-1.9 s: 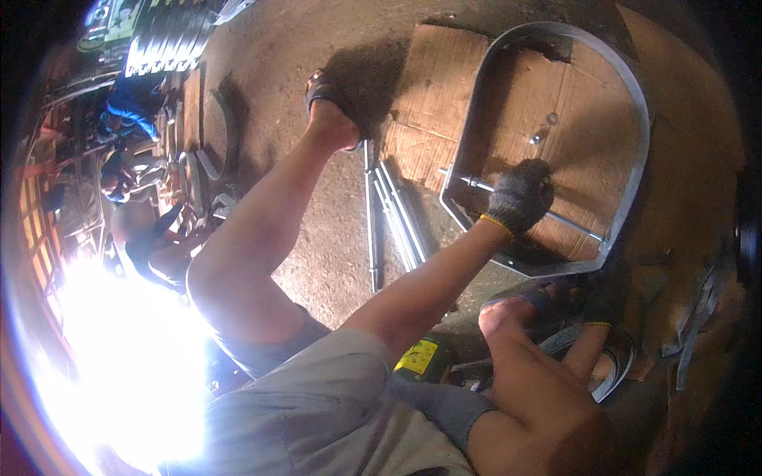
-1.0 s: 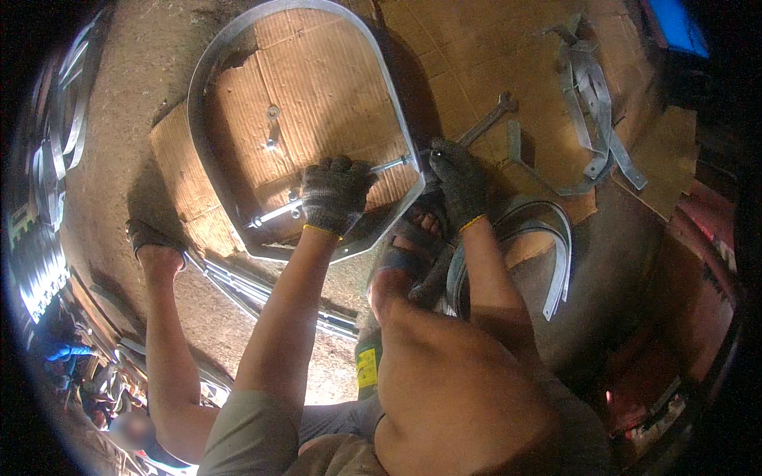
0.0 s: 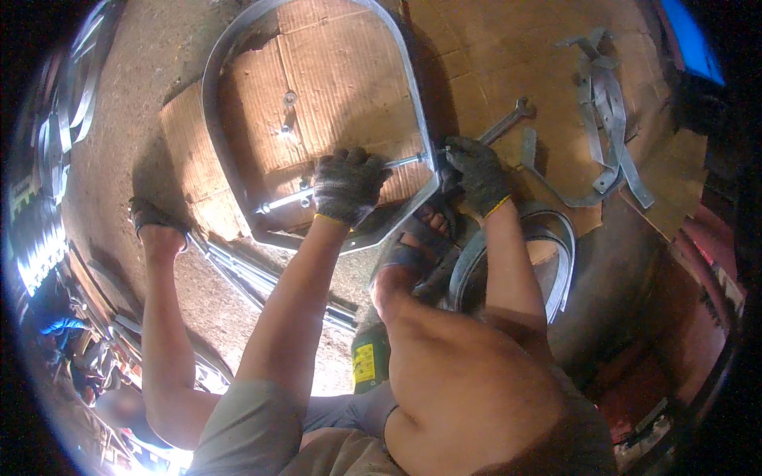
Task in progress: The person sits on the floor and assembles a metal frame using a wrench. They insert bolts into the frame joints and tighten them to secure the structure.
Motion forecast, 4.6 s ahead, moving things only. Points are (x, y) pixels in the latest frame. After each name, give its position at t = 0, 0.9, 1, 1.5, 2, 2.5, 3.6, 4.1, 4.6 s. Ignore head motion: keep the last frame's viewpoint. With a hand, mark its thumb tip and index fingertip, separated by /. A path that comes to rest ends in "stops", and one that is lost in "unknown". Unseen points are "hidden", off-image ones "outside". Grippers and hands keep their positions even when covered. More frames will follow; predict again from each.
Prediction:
right hand: (449, 153)/(444, 148) (452, 150)/(447, 152) (454, 147)/(447, 152) (451, 152)/(447, 142) (467, 142)/(461, 157) (471, 145)/(457, 157) (427, 162)/(457, 139) (474, 162)/(462, 163) (473, 161)/(471, 172)

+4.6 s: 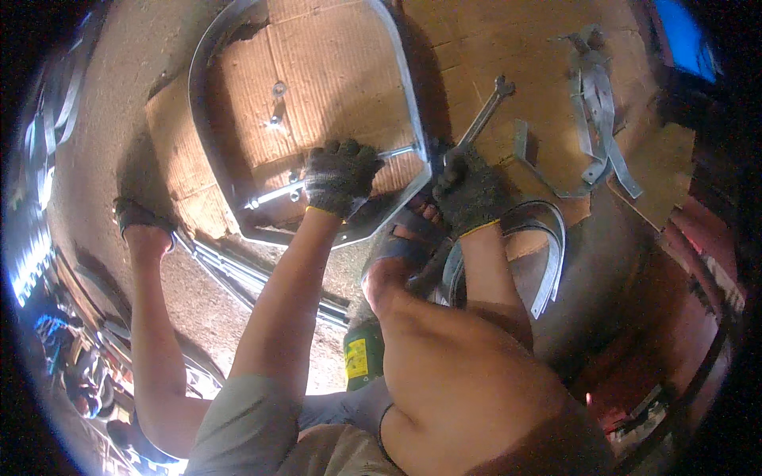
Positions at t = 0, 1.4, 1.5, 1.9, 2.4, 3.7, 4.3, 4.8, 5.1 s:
D-shaped metal frame with cross bolt: (310, 121) (313, 120) (309, 120) (303, 121) (309, 122) (314, 88) (314, 88) (314, 88) (330, 99)
small steel hex nut: hidden hidden hidden hidden hidden (405, 188) (287, 210) (220, 225) hidden
left hand: (377, 167)/(369, 159) (375, 166)/(366, 157) (376, 167)/(368, 158) (372, 166)/(363, 158) (376, 168)/(368, 160) (244, 196)/(358, 145) (336, 199)/(331, 179) (278, 199)/(285, 186) (241, 220)/(249, 214)
right hand: (462, 152)/(461, 163) (455, 145)/(442, 151) (465, 142)/(449, 148) (458, 146)/(450, 156) (414, 149)/(438, 139) (398, 202)/(392, 169) unknown

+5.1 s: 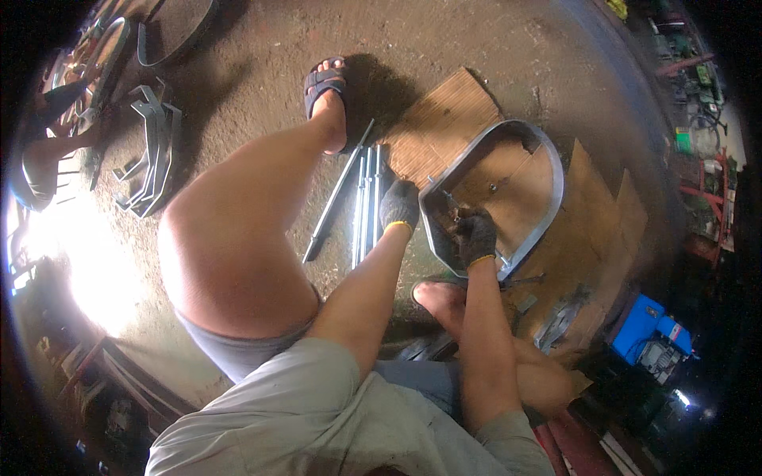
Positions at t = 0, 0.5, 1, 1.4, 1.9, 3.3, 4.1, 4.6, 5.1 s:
left hand: (425, 186)/(421, 187) (443, 192)/(437, 188) (440, 191)/(436, 187) stops
right hand: (471, 215)/(472, 216) (459, 198)/(464, 191) (464, 188)/(473, 184) (456, 189)/(465, 187) (460, 190)/(470, 184) (455, 191)/(466, 185) (450, 193)/(464, 187) (458, 188)/(472, 185) (456, 193)/(465, 186)

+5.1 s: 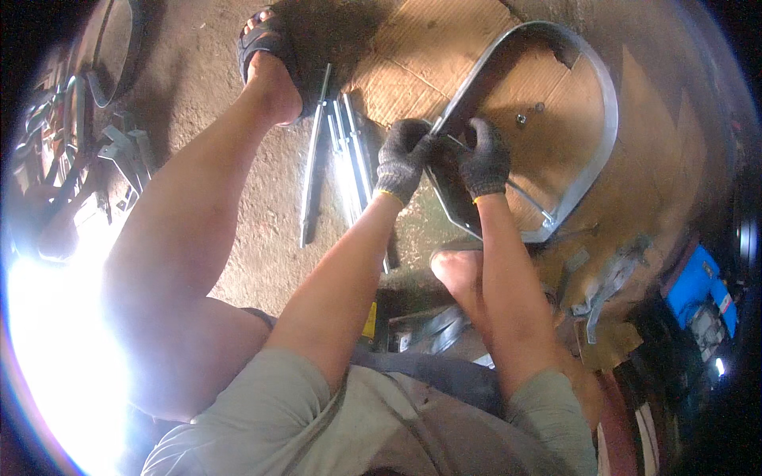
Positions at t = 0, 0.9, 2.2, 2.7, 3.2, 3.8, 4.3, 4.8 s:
small steel hex nut: hidden hidden (579, 150) (648, 356) (639, 358) (538, 100) (408, 101) (419, 121)
left hand: (433, 138)/(426, 129) (436, 138)/(432, 131) (487, 133)/(476, 111) (602, 385)/(641, 369) (620, 373)/(634, 346) (525, 107)/(540, 79) (403, 104)/(409, 89) (422, 125)/(415, 116)
right hand: (464, 133)/(477, 121) (462, 134)/(477, 120) (645, 174)/(606, 108) (683, 387)/(716, 349) (667, 404)/(695, 292) (525, 104)/(543, 109) (493, 115)/(516, 121) (495, 118)/(516, 118)

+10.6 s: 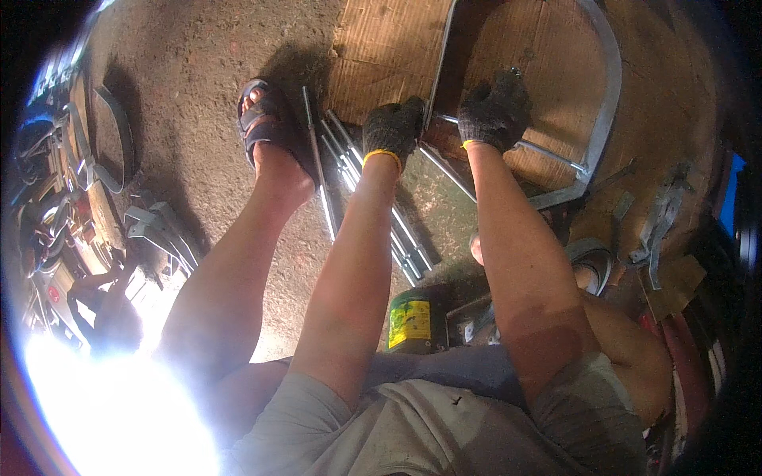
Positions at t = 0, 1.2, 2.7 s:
right hand: (487, 85)/(504, 74) (490, 84)/(504, 76) (436, 118)/(437, 106)

